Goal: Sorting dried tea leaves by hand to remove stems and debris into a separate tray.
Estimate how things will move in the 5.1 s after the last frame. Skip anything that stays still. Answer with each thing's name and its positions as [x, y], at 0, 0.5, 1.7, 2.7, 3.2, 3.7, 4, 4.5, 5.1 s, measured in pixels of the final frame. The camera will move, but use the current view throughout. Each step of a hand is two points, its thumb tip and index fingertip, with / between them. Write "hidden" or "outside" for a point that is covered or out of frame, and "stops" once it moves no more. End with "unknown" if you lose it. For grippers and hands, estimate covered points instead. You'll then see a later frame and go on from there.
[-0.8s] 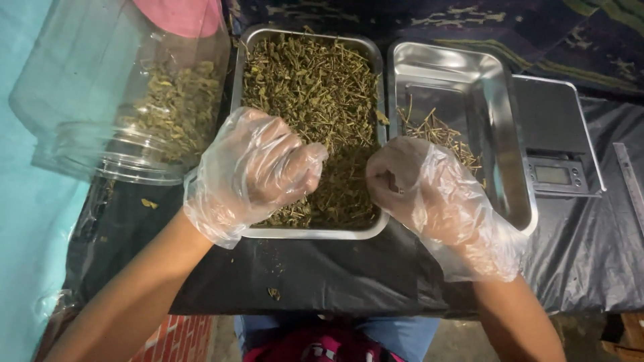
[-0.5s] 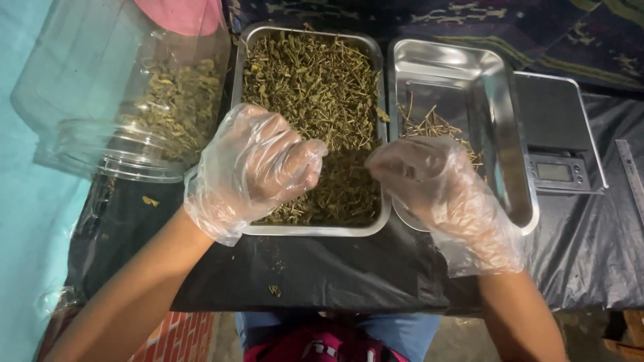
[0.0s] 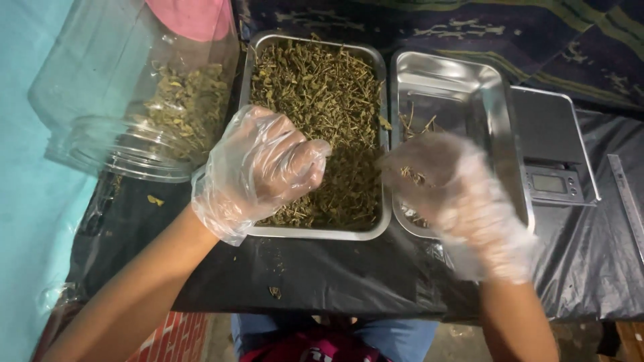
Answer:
small dried green tea leaf: hidden hidden hidden hidden hidden [366, 180] [220, 212] hidden hidden
left hand: [280, 115]/[271, 128] [341, 171]/[345, 160] [153, 132]/[138, 159] [340, 140]/[350, 136] [342, 161]/[352, 171] [348, 177]/[339, 178] [222, 217]/[217, 218] [154, 183]/[157, 182] [284, 143]/[280, 133]
right hand: [386, 170]/[379, 165] [374, 176]/[371, 171] [384, 173]/[386, 170] [369, 180]/[365, 174] [361, 192]/[357, 184] [373, 183]/[371, 176] [382, 171]/[381, 168] [380, 167]/[376, 166] [369, 171]/[369, 170]

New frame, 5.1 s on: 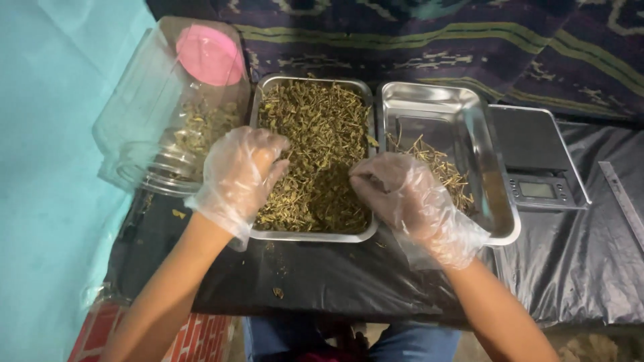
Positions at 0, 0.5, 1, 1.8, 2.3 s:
left hand: [281, 159]/[279, 152] [300, 159]/[291, 163] [333, 171]/[323, 163] [315, 167]/[325, 161] [331, 203]/[316, 177]
right hand: [353, 179]/[353, 178] [354, 179]/[357, 175] [341, 203]/[342, 189] [327, 199]/[331, 182] [336, 198]/[339, 192]

